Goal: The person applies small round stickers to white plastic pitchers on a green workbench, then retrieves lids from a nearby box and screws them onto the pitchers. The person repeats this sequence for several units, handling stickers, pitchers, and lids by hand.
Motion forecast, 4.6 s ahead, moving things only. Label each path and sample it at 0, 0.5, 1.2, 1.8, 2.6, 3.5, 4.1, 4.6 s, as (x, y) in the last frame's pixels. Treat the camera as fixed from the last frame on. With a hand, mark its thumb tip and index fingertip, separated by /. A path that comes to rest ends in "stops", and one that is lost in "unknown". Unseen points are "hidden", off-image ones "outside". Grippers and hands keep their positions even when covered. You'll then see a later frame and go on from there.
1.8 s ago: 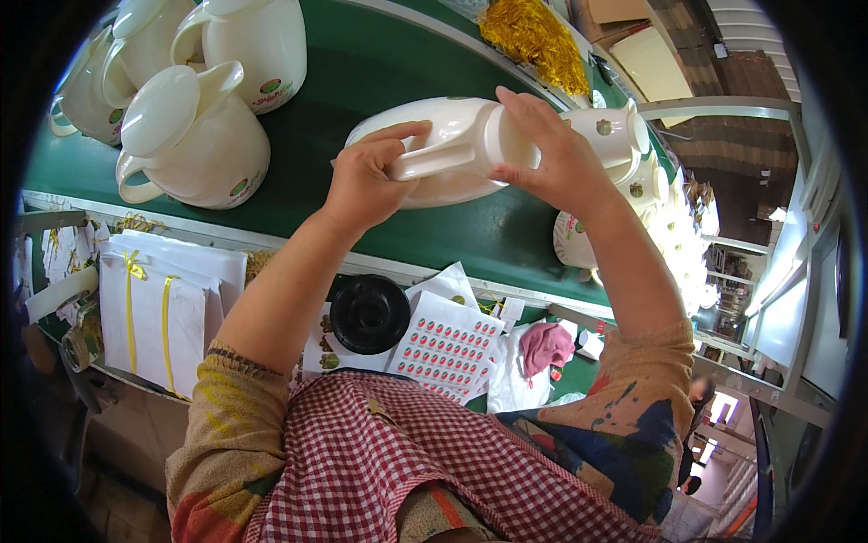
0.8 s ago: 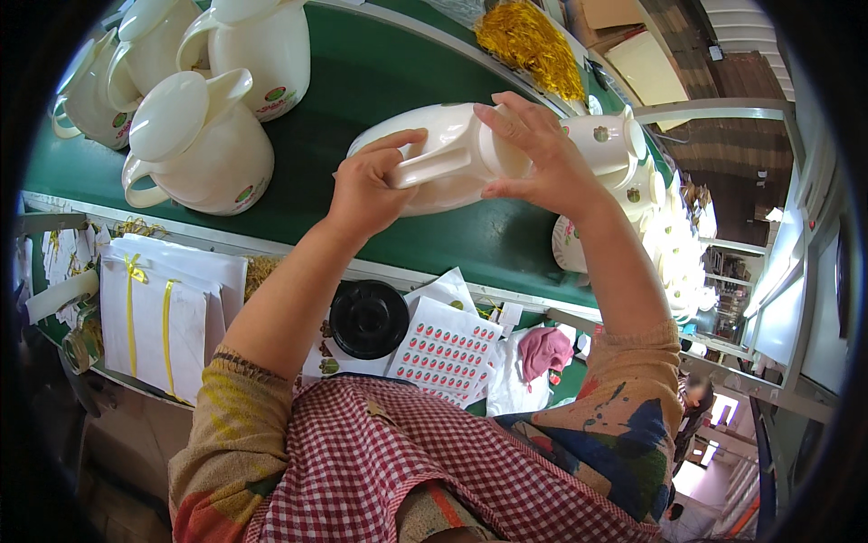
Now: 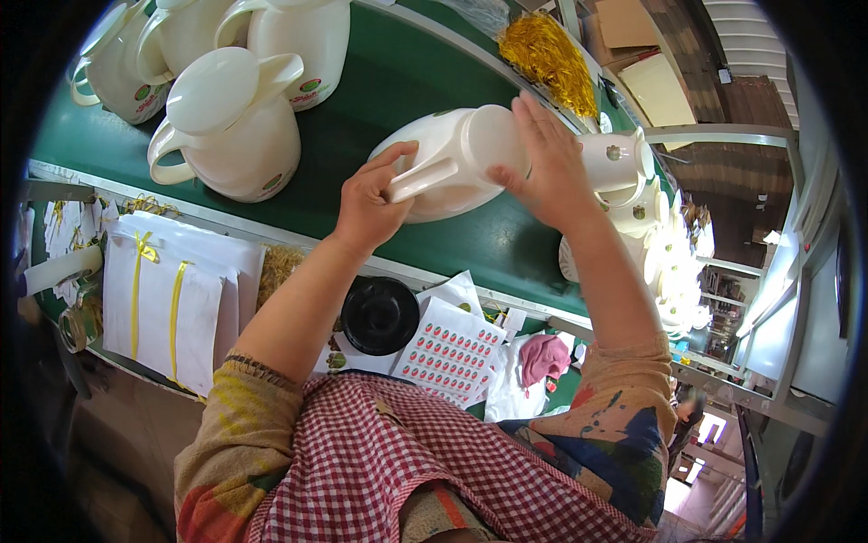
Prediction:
white plastic pitcher with lid: (448, 164) (436, 170) (437, 184) (467, 192) (456, 217) (434, 229) stops
white plastic pitcher with lid: (235, 130) (235, 130) (235, 130) (235, 130) (235, 130) (292, 166) (303, 159) (297, 163)
left hand: (406, 193)/(391, 197) (407, 194)/(393, 200) (443, 239)/(437, 225) (445, 220)/(435, 246) (383, 218)/(356, 185) (324, 174)/(295, 172) (321, 178)/(292, 175) (313, 182)/(285, 184)
right hand: (490, 165)/(514, 107) (485, 150)/(512, 96) (452, 163)/(476, 121) (471, 196)/(475, 150) (489, 197)/(498, 154) (354, 148)/(329, 80) (368, 65)/(387, 46) (353, 150)/(331, 72)

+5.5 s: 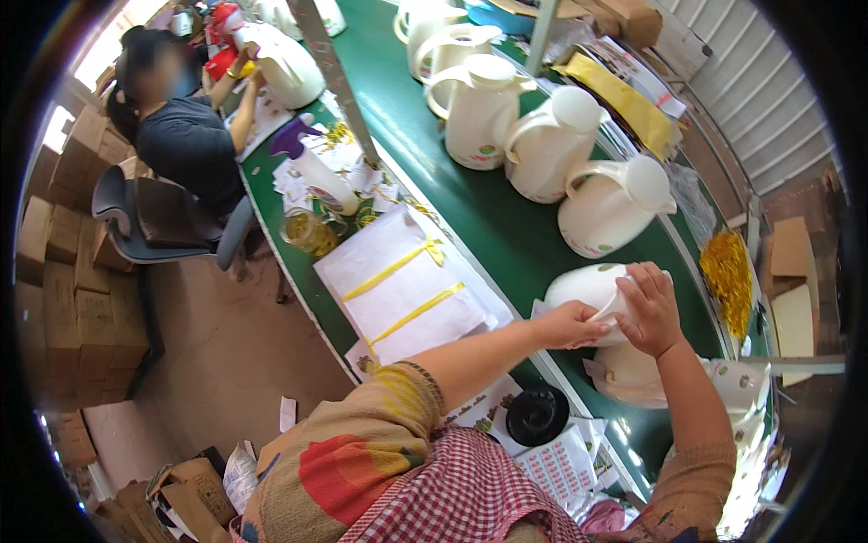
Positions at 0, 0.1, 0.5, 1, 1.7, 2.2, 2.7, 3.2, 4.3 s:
white plastic pitcher with lid: (597, 301) (596, 301) (600, 308) (603, 318) stops
white plastic pitcher with lid: (610, 208) (610, 208) (610, 208) (611, 209) (612, 222) (621, 223) (618, 221) (612, 231) (610, 242)
left hand: (605, 329)/(598, 339) (607, 328)/(601, 333) (603, 328)/(588, 330) (592, 191)/(591, 157) (608, 222)/(605, 190) (614, 225)/(612, 191) (613, 225)/(605, 194) (627, 246)/(619, 257) (545, 161)/(531, 143)
right hand: (618, 316)/(620, 280) (614, 306)/(624, 274) (613, 317)/(625, 281) (631, 203)/(659, 163) (630, 215)/(636, 169) (667, 177)/(673, 170) (643, 208)/(650, 168) (633, 219)/(644, 190) (604, 163)/(627, 127)

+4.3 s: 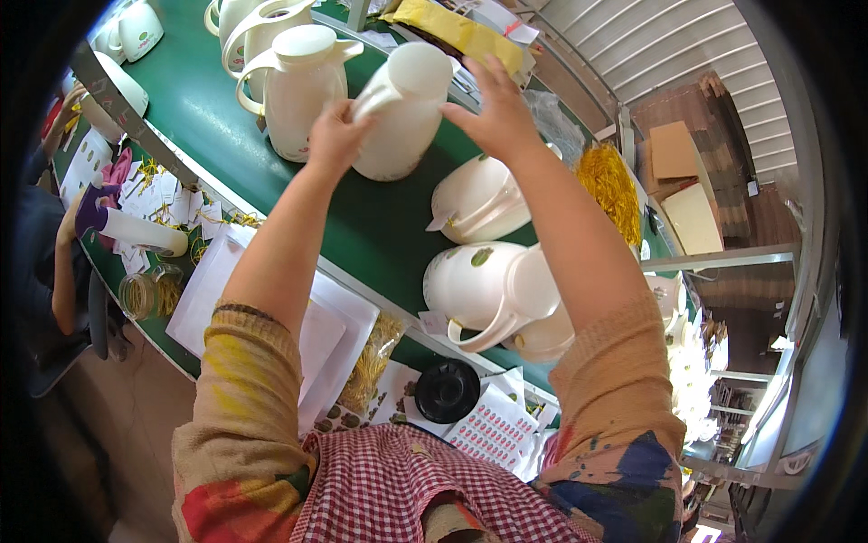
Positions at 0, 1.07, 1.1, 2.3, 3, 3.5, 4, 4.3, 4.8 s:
white plastic pitcher with lid: (400, 114) (394, 132) (395, 130) (406, 150) (421, 152) (395, 162) stops
white plastic pitcher with lid: (305, 95) (305, 95) (305, 95) (305, 95) (305, 95) (321, 118) (299, 124) stops
left hand: (383, 126)/(365, 109) (410, 150)/(388, 108) (411, 150)/(389, 108) (427, 164)/(420, 178) (408, 151)/(391, 146) (326, 130)/(304, 94) (329, 132)/(303, 98) (329, 133)/(306, 98) (332, 132)/(312, 93)
right hand: (452, 114)/(477, 69) (407, 90)/(430, 61) (410, 84)/(434, 56) (424, 106)/(430, 90) (441, 118)/(458, 92) (336, 98)/(354, 47) (359, 97)/(332, 53) (351, 101)/(325, 64) (357, 104)/(327, 55)

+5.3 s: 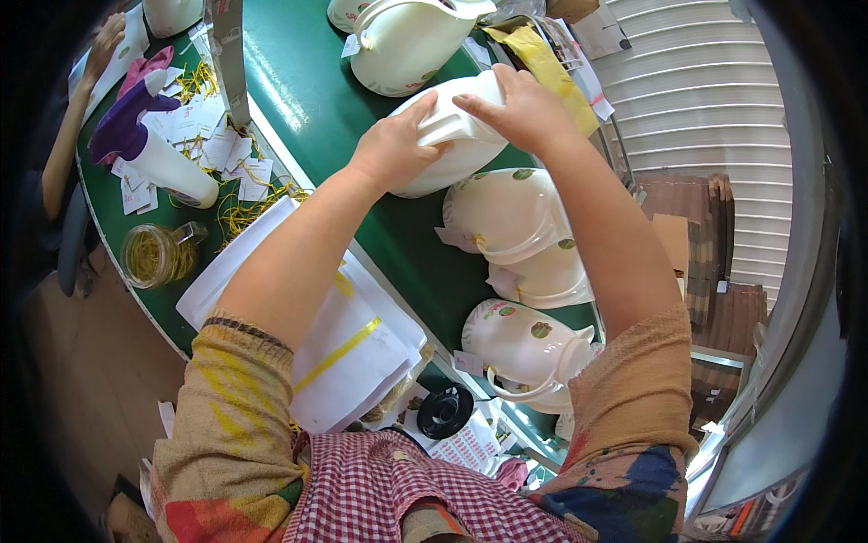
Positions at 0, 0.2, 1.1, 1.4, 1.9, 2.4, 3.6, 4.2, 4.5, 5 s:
white plastic pitcher with lid: (441, 136) (452, 137) (457, 141) (432, 142) (428, 155) (443, 190) (470, 209) stops
sheet of red round stickers: (465, 445) (465, 445) (465, 445) (465, 445) (465, 445) hidden (449, 436) (474, 457) (473, 465) (474, 465)
left hand: (444, 146)/(432, 92) (446, 147)/(435, 92) (449, 150)/(436, 95) (456, 179)/(426, 121) (454, 182)/(416, 126) (435, 167)/(420, 128) (433, 434)/(430, 415) (457, 443)/(457, 438) (462, 452)/(460, 450) (464, 455)/(461, 452)
right hand: (464, 105)/(496, 69) (478, 101)/(498, 74) (507, 79)/(521, 87) (451, 112)/(473, 80) (444, 116)/(476, 89) (446, 131)/(474, 99) (444, 465)/(458, 455) (471, 467)/(483, 461) (472, 463)/(482, 458) (474, 460)/(479, 457)

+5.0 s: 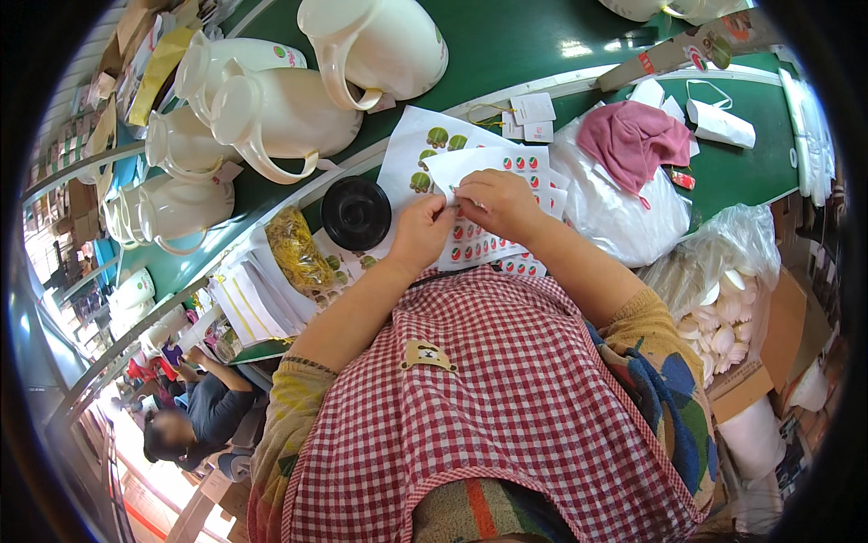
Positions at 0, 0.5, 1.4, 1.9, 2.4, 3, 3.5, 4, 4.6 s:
white plastic pitcher with lid: (377, 45) (377, 45) (430, 64) (426, 55) (422, 49) (421, 48) outside outside (641, 6)
small red round sticker: (454, 194) (523, 140) (494, 52) (462, 68) (461, 73) (463, 82) outside hidden hidden
left hand: (452, 212)/(454, 209) (379, 140)/(337, 116) outside outside outside outside outside outside (452, 207)/(451, 207)
right hand: (462, 205)/(461, 196) (521, 139)/(515, 138) (517, 53)/(514, 48) (479, 83)/(485, 81) (480, 93)/(481, 88) (473, 126)/(465, 83) (561, 122)/(551, 108) (549, 167)/(545, 153) (503, 197)/(497, 179)

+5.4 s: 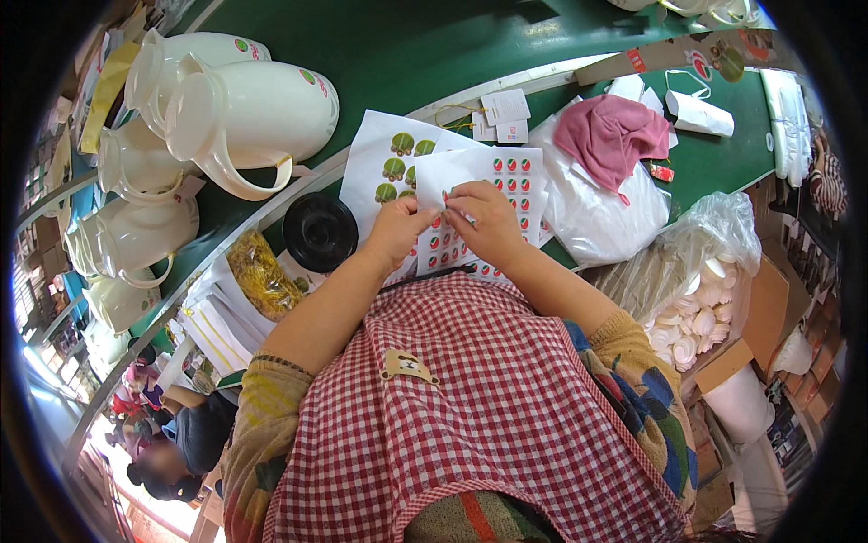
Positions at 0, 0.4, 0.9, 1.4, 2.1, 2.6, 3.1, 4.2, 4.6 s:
white plastic pitcher with lid: (254, 117) (254, 117) (254, 117) (254, 117) (254, 117) (352, 99) (405, 77) stops
small red round sticker: (446, 197) (447, 194) (446, 191) (446, 192) (501, 146) (474, 55) (467, 64) (455, 79) (455, 82)
left hand: (439, 210)/(442, 211) (438, 208)/(440, 209) (437, 208)/(441, 207) (437, 207)/(441, 207) (265, 213)/(268, 204) (302, 16)/(308, 7) (336, 12)/(346, 6) (346, 6)/(355, 0) (348, 7)/outside
right hand: (449, 217)/(452, 208) (451, 211)/(452, 205) (452, 208)/(450, 193) (452, 209)/(452, 200) (502, 146)/(496, 145) (500, 83)/(487, 77) (481, 92)/(474, 77) (479, 93)/(461, 76) (478, 93)/(459, 75)

